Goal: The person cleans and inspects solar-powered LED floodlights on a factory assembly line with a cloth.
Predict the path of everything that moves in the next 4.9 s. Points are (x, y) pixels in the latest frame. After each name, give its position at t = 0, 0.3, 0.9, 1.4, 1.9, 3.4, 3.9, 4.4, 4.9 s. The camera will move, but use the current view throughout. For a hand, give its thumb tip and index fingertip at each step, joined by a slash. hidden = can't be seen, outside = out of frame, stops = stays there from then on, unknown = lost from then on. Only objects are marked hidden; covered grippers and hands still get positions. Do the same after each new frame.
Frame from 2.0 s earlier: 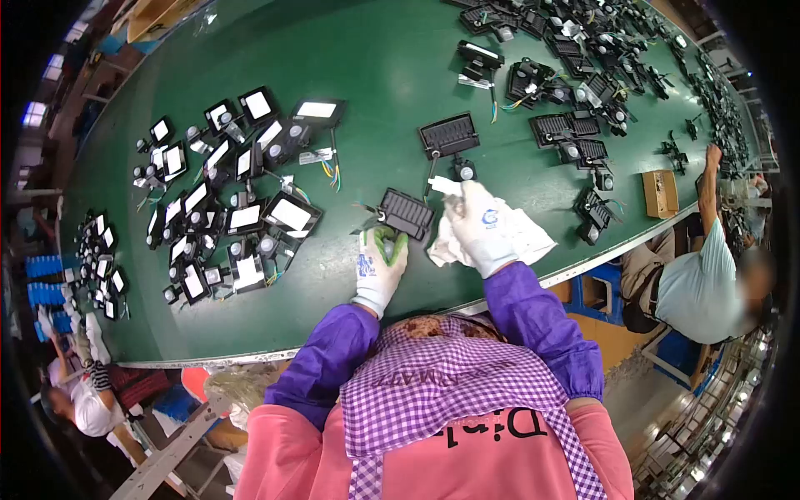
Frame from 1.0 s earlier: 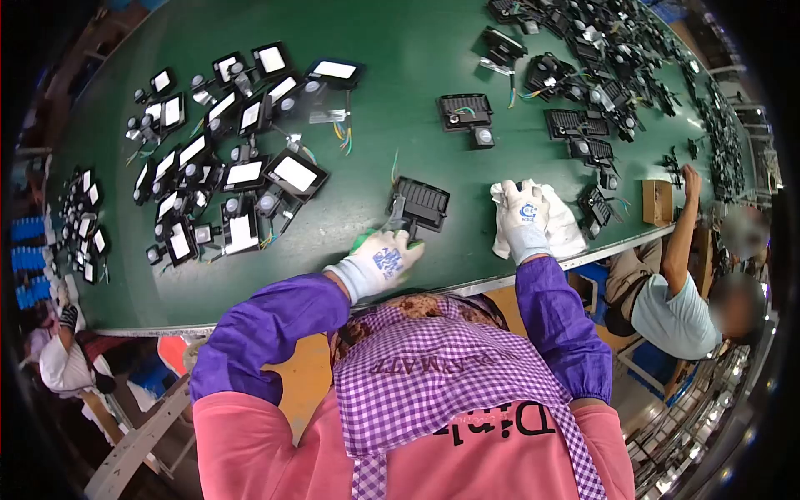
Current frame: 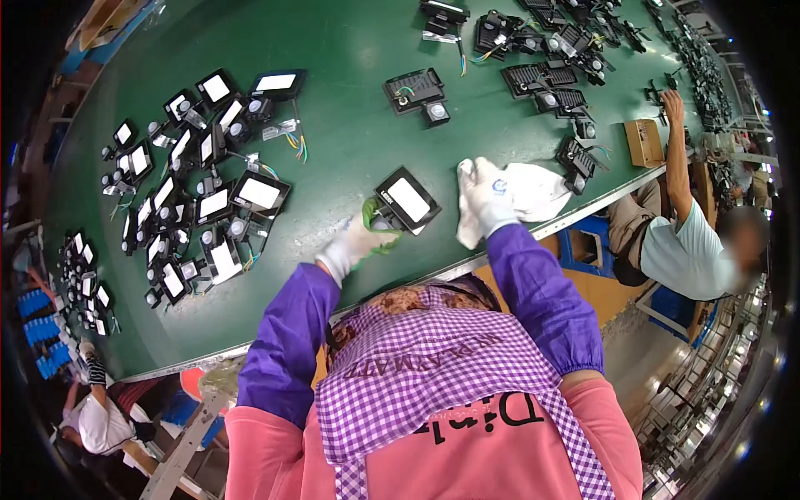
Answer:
black LED floodlight with sensor: (404, 203) (404, 204) (397, 200) (390, 186) (390, 205) stops
white cleaning cloth: (525, 195) (493, 213) (480, 195) (458, 181) (453, 166) (505, 174) (488, 169) stops
blue and red utility knife: hidden hidden hidden hidden hidden hidden (444, 232) (450, 226) (405, 188)
left hand: (400, 235)/(392, 202) (409, 241)/(386, 203) (409, 234)/(388, 194) (411, 229)/(389, 195) (409, 232)/(381, 187) (391, 236)/(374, 196) stops
right hand: (461, 182)/(471, 176) (430, 203)/(441, 194) (403, 174)/(414, 174) (400, 205)/(401, 187) (399, 206)/(389, 176) (441, 160)/(455, 152) (439, 215)/(436, 224) (442, 205)/(441, 216) (396, 173)/(397, 180)

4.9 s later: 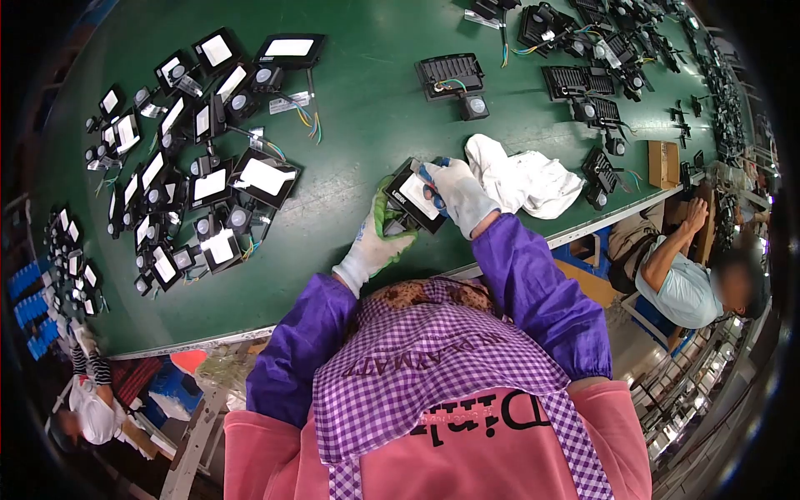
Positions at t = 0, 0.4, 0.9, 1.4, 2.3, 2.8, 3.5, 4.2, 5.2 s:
white cleaning cloth: (525, 180) (525, 180) (525, 180) (525, 180) (531, 185) (491, 204) (494, 191) (488, 182) (494, 200)
right hand: (421, 166)/(419, 172) (417, 167)/(415, 170) (423, 162)/(422, 168) (406, 178)/(408, 183) (470, 159)/(477, 142) (426, 172)/(435, 166) (432, 193)/(432, 184) (429, 235)/(424, 221) (418, 221)/(420, 200)

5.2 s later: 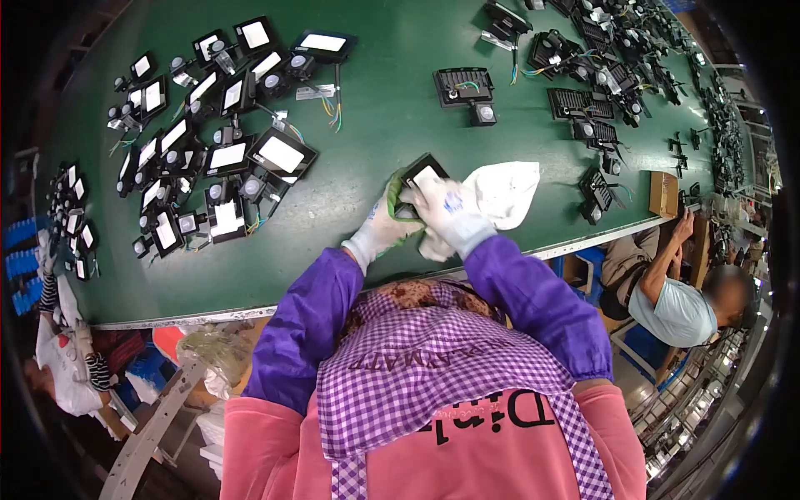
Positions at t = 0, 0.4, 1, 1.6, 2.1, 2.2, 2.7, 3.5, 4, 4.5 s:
black LED floodlight with sensor: (422, 182) (429, 184) (431, 190) (381, 159) (367, 163) (367, 164) (341, 130) stops
black LED floodlight with sensor: (465, 89) (465, 89) (465, 89) (465, 89) (465, 89) (465, 89) (465, 89) (460, 178) (455, 183) (473, 179)
white cleaning cloth: (495, 197) (496, 203) (512, 222) (505, 212) (514, 218) (514, 217) (516, 216) (549, 210) (543, 211) (555, 227)
left hand: (424, 225)/(410, 175) (426, 223)/(407, 171) (425, 227)/(400, 175) (360, 209)/(361, 167) (360, 210)/(332, 153) (361, 209)/(333, 151) (310, 122)/(276, 73) (454, 230)/(463, 208) (422, 244)/(446, 221) (492, 200)/(479, 169)
right hand: (422, 213)/(425, 195) (427, 213)/(434, 202) (444, 214)/(455, 208) (460, 167)/(465, 167) (462, 177)/(468, 177) (460, 179)/(466, 178) (462, 180)/(469, 178) (498, 168)/(509, 172) (479, 175)/(490, 172) (508, 191)/(520, 189)

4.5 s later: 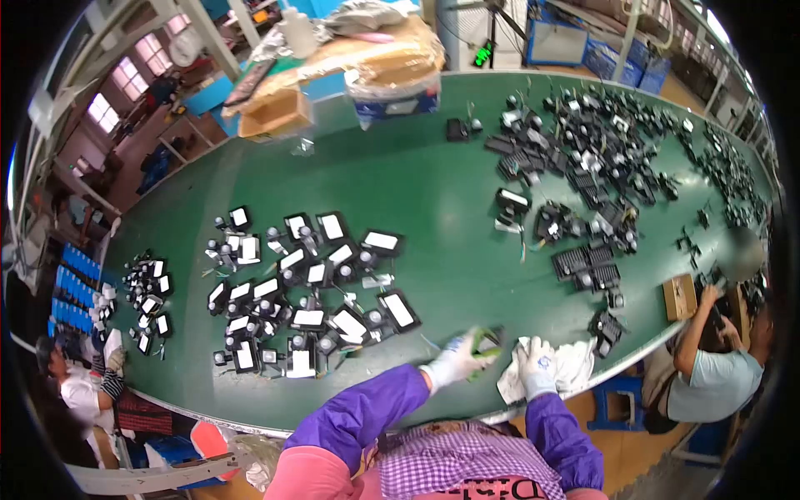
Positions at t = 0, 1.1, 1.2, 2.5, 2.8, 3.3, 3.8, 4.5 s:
black LED floodlight with sensor: (485, 344) (481, 355) (481, 356) (481, 355) (472, 357) (468, 363) (476, 350) (475, 357)
white cleaning cloth: (562, 369) (534, 380) (541, 376) (548, 354) (536, 345) (522, 336) (523, 331) (537, 334)
left hand: (497, 356)/(489, 336) (478, 387)/(470, 370) (480, 386)/(469, 369) (477, 381)/(467, 348) stops
right hand: (521, 349)/(532, 346) (494, 362)/(500, 363) (501, 349)/(509, 352) (496, 345)/(503, 346) (480, 321)/(486, 324) (470, 342)/(479, 340) (475, 358)/(480, 353) (480, 319)/(486, 320)

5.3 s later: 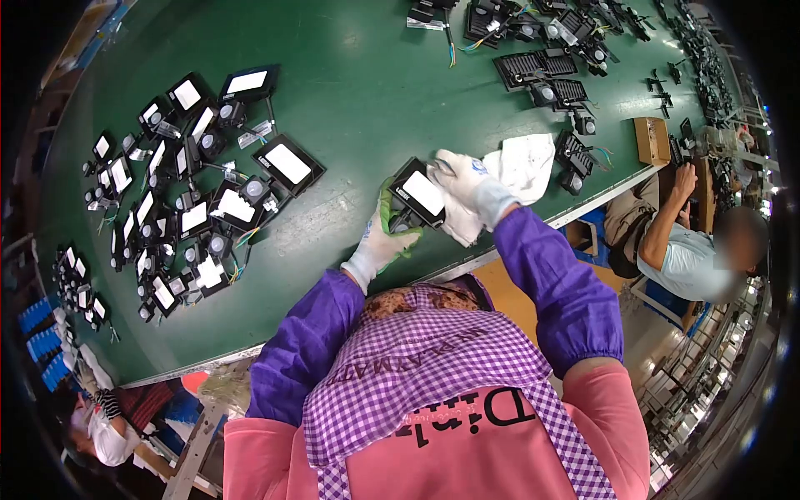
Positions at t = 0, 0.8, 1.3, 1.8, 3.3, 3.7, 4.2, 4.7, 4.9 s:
black LED floodlight with sensor: (419, 196) (410, 195) (401, 207) (325, 127) (275, 143) stops
black LED floodlight with sensor: (520, 70) (520, 70) (520, 70) (520, 70) (434, 153) (426, 166) (388, 168) (397, 184) (403, 187)
white cleaning cloth: (515, 172) (501, 163) (493, 189) (510, 185) (526, 176) (516, 178) (533, 196) (508, 183) (495, 193)
left hand: (416, 233)/(394, 187) (418, 233)/(395, 187) (419, 235)/(392, 187) (324, 151)/(292, 136) (441, 213)/(443, 190) (412, 233)/(429, 210) (367, 176)/(355, 165) (387, 214)/(374, 184) (399, 222)/(386, 188)
right hand: (430, 170)/(437, 166) (417, 156)/(418, 158) (406, 182)/(415, 180) (435, 176)/(447, 174) (461, 142)/(470, 145) (453, 142)/(464, 143) (475, 174)/(490, 169) (432, 196)/(436, 178) (417, 187)/(427, 177)

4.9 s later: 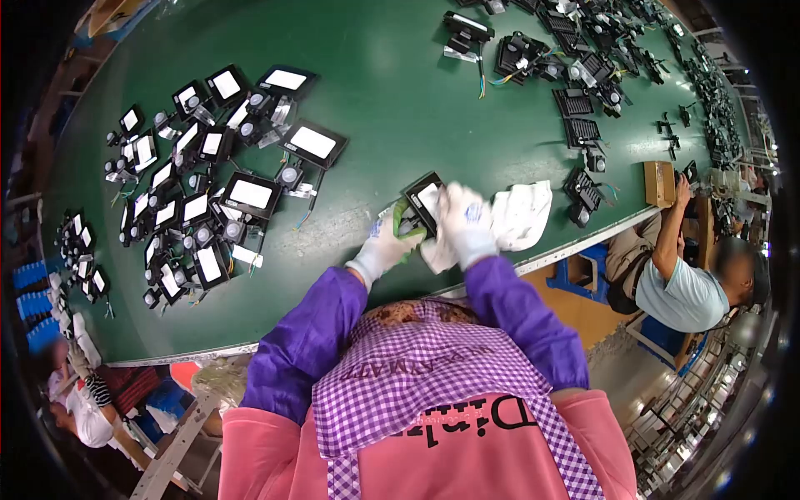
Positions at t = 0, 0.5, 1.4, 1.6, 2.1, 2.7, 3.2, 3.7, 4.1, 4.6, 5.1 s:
white cleaning cloth: (510, 219) (507, 197) (491, 162) (481, 162) (478, 170) (509, 197) (542, 221) (511, 241) (516, 235) (515, 209) (515, 209)
left hand: (418, 237)/(410, 204) (424, 242)/(414, 202) (426, 233)/(412, 193) (429, 239)/(412, 198) (431, 238)/(411, 192) (432, 240)/(411, 193) (431, 235)/(408, 195) (435, 244)/(401, 201) (436, 239)/(402, 198) (426, 243)/(393, 211) (427, 244)/(402, 213)
right hand: (439, 206)/(449, 198) (429, 176)/(437, 176) (427, 183)/(420, 167) (412, 176)/(419, 175) (425, 220)/(429, 210) (453, 196)/(460, 195) (502, 181)/(511, 191) (444, 220)/(456, 222) (452, 204)/(462, 212) (457, 217)/(461, 212) (447, 235)/(439, 250)

